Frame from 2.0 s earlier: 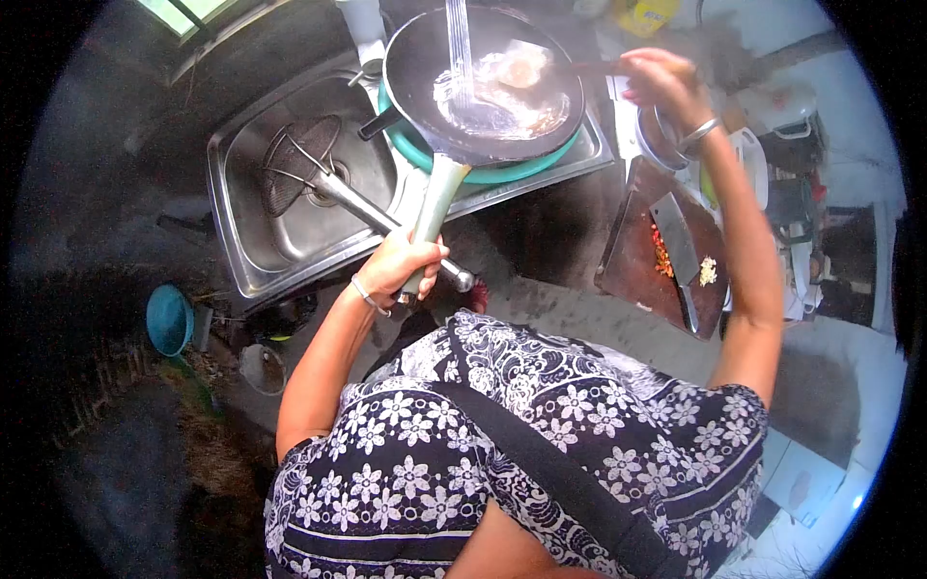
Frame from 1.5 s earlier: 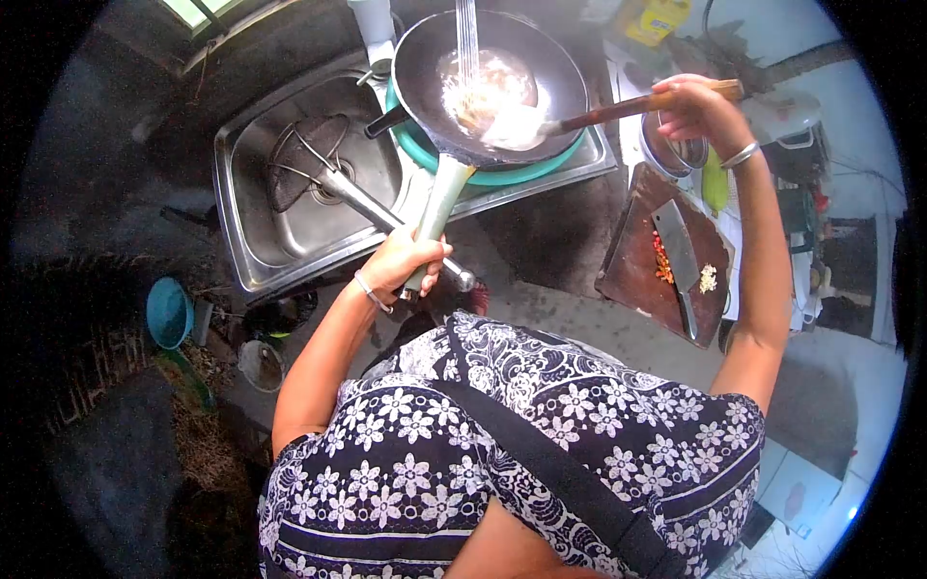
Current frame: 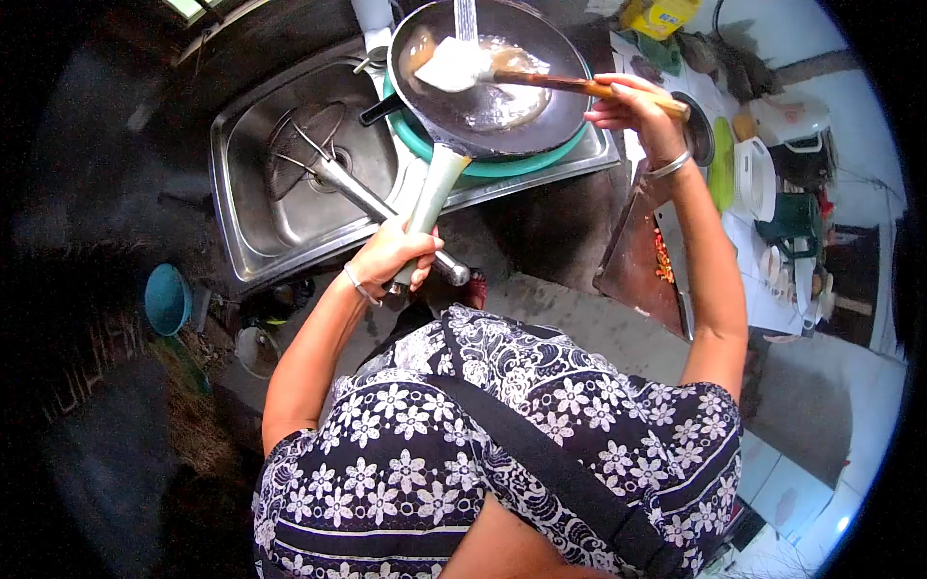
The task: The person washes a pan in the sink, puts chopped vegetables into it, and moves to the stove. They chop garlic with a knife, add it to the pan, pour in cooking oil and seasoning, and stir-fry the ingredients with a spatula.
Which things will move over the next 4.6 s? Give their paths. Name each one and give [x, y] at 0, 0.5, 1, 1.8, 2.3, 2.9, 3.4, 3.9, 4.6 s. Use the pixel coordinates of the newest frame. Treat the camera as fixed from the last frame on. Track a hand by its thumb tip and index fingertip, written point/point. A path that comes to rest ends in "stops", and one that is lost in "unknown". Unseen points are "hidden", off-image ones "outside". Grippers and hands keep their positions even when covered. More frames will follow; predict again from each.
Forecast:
black wok with green handle: [490, 80] [462, 80] [474, 69] [479, 78] [429, 76] [380, 78] [347, 87] [338, 85] [341, 53]
metal spatula with wooden handle: [558, 83] [619, 99] [544, 62] [539, 47] hidden hidden [685, 89] [653, 103] [677, 158]
left hand: [439, 243]/[433, 241] [418, 235]/[411, 236] [408, 221]/[403, 222] [375, 253]/[378, 250] unknown
right hand: [619, 85]/[598, 80] [685, 84]/[668, 84] [591, 40]/[576, 51] [600, 7]/[587, 25] unknown

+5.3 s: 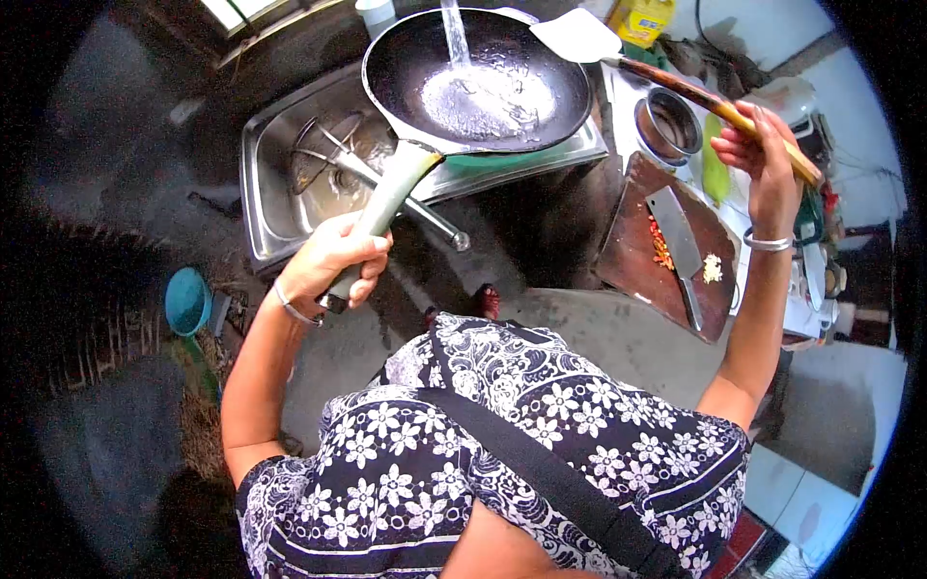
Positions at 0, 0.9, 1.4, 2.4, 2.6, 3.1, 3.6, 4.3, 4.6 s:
black wok with green handle: [477, 81] [462, 72] [488, 75] [404, 61] [408, 43] [439, 65] [438, 69] [397, 79] [368, 73]
metal spatula with wooden handle: [678, 87] [615, 85] [560, 121] [467, 108] [472, 88] [524, 115] [493, 114] [480, 64] [523, 63]
faucet lever: [519, 58] [519, 58] [519, 58] [519, 58] [594, 74] [684, 109] outside stops
left hand: [388, 240]/[387, 242] [407, 243]/[402, 235] [416, 255]/[415, 247] [287, 270]/[295, 259] [291, 260]/[302, 247] [352, 289]/[357, 276] [387, 278]/[392, 265] [358, 265]/[356, 256] [331, 248]/[324, 241]
right hand: [761, 112]/[738, 104] [657, 53]/[646, 69] [602, 160]/[595, 134] [570, 115]/[565, 109] [592, 90]/[593, 89] [673, 114]/[673, 101] [554, 123]/[535, 125] [528, 77]/[517, 72] [594, 108]/[580, 94]

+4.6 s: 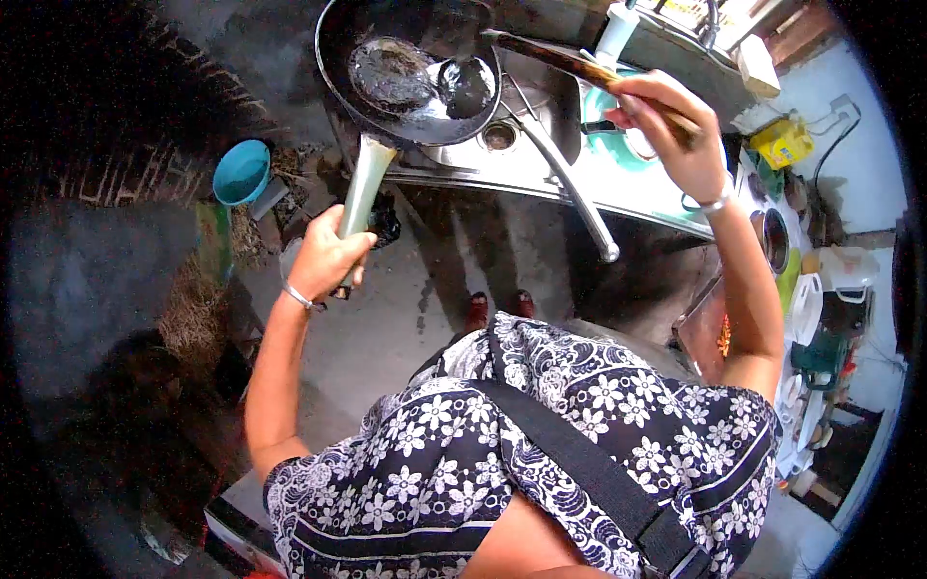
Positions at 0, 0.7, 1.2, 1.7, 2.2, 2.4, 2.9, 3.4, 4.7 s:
black wok with green handle: [408, 67] [319, 83] [248, 113] [307, 124] [417, 226] [423, 231] [439, 218] [447, 217] [402, 227]
metal spatula with wooden handle: [562, 59] [615, 102] [747, 127] [748, 124] [674, 121] [667, 131] [673, 155] stops
steel cleaver: [601, 119] [601, 119] [601, 119] [601, 119] [601, 119] [601, 119] [598, 120] [634, 96] [733, 188]
left hand: [373, 237]/[365, 230] [253, 220]/[247, 209] [207, 237]/[199, 235] [225, 261]/[232, 264] [359, 326]/[358, 330] [369, 329]/[367, 333] [384, 317]/[384, 321] [395, 316]/[393, 321] [357, 322]/[354, 326]
right hand: [632, 105]/[618, 92] [634, 149]/[625, 137] [789, 161]/[776, 141] [752, 175]/[757, 158] [678, 194]/[678, 189] [676, 211]/[675, 205] [575, 195]/[601, 180] [626, 184]/[645, 170] [718, 243]/[733, 237]

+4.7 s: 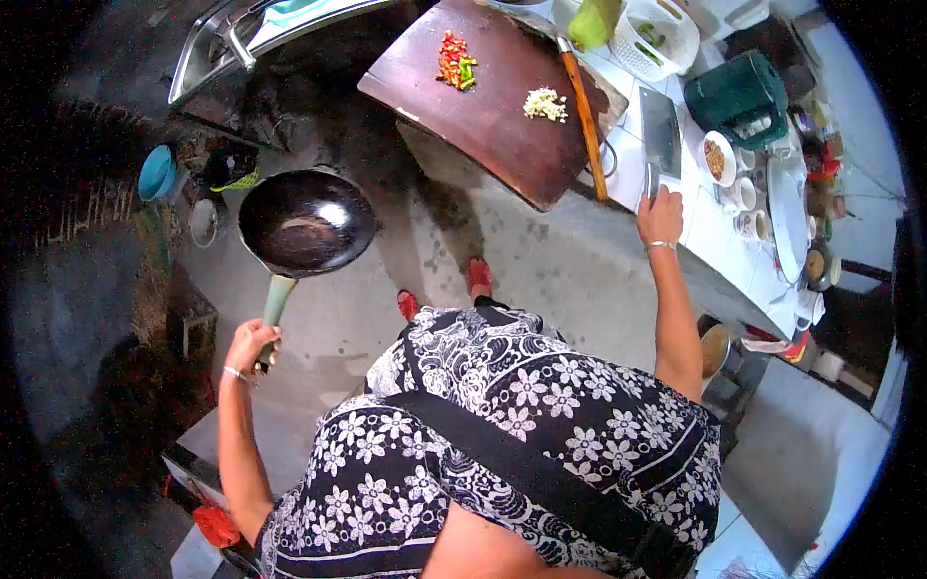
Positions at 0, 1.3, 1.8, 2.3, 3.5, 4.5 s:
black wok with green handle: [306, 221] [410, 182] [420, 179] [438, 181] [432, 188] [426, 185]
metal spatula with wooden handle: [581, 101] [553, 54] [528, 40] [531, 30] [514, 54] [499, 34]
steel cleaver: [659, 142] hidden [620, 140] stops
chopped red and green chilies: [456, 62] [456, 62] [488, 61] [493, 58] [429, 194] [430, 189]
left hand: [277, 331]/[275, 336] [353, 353]/[347, 344] [367, 348]/[361, 338] [359, 341]/[352, 329] [361, 325]/[354, 319] [364, 319]/[357, 316]
right hand: [644, 196]/[660, 189] [588, 110]/[578, 79] [564, 75]/[554, 57] [545, 4]/[546, 3] [552, 28]/[549, 27] [513, 39]/[518, 29]

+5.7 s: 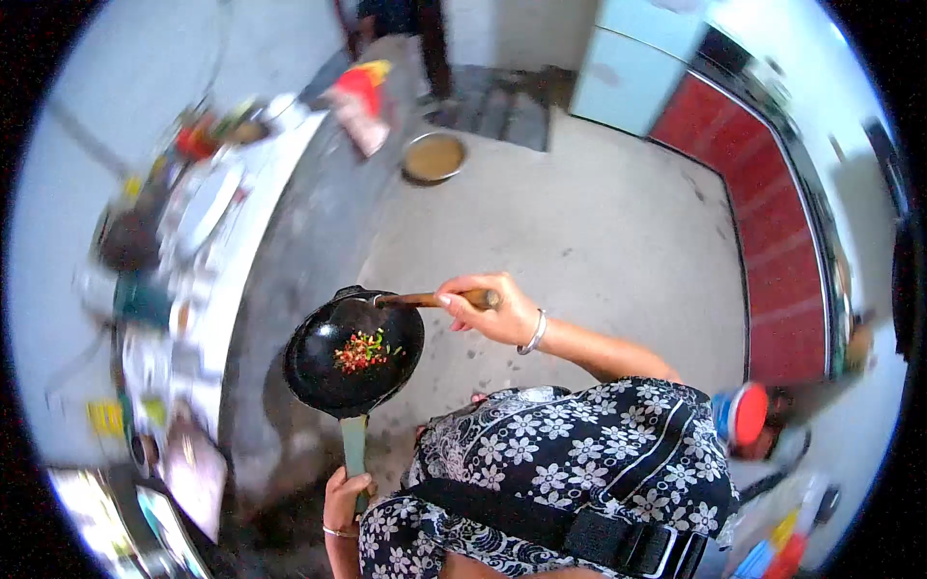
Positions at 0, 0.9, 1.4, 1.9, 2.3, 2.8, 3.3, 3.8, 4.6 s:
black wok with green handle: [353, 352] [461, 155] [524, 39] outside outside [541, 14] [530, 23] [522, 23] [509, 26]
metal spatula with wooden handle: [413, 300] [493, 184] [517, 85] [531, 31] [533, 43] [530, 62] [516, 68] [516, 68] [570, 24]
chopped red and green chilies: [365, 350] [457, 180] [526, 80] [552, 29] [555, 38] [551, 54] [546, 57] [546, 57] [527, 66]
silver stove knob: hidden hidden outside outside outside [557, 39] [547, 62] [525, 34] [525, 34]
left hand: [365, 477]/[365, 475] [404, 249]/[401, 251] [471, 79]/[469, 84] [491, 4]/[490, 9] [496, 21]/[494, 25] [492, 38]/[491, 41] [468, 58]/[468, 60] [467, 59]/[467, 62] [460, 62]/[458, 65]
right hand: [444, 301]/[442, 304] [510, 189]/[512, 182] [517, 78]/[524, 69] [557, 36]/[561, 27] [568, 80]/[572, 79] [557, 99]/[565, 98] [553, 103]/[566, 109] [536, 79]/[552, 67] outside/[594, 4]

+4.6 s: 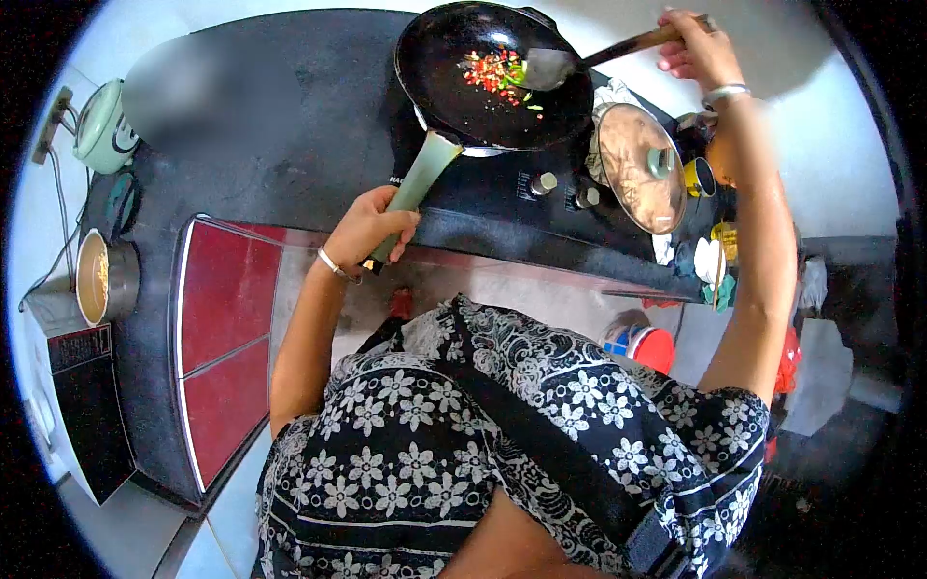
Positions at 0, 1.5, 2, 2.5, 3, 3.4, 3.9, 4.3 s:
black wok with green handle: [494, 77] [536, 67] [528, 72] [528, 75] [511, 70] [511, 70] [511, 70] hidden
metal spatula with wooden handle: [616, 51] [620, 36] [629, 105] [606, 111] [614, 120] [620, 146] hidden hidden
chopped red and green chilies: [497, 75] [491, 90] [489, 89] [485, 98] [504, 82] [504, 82] [504, 82] hidden
left hand: [417, 217]/[412, 214] [425, 206]/[431, 198] [420, 220]/[425, 211] [408, 217]/[418, 215] [392, 215]/[413, 219] [468, 286]/[460, 291] [658, 349]/[652, 342] [685, 475]/[685, 470]
right hand: [680, 14]/[680, 25] [697, 4]/[686, 22] [727, 100]/[710, 105] [705, 119]/[688, 124] [638, 192]/[638, 176] [657, 220]/[659, 192] [717, 460]/[727, 450] [671, 554]/[678, 550]

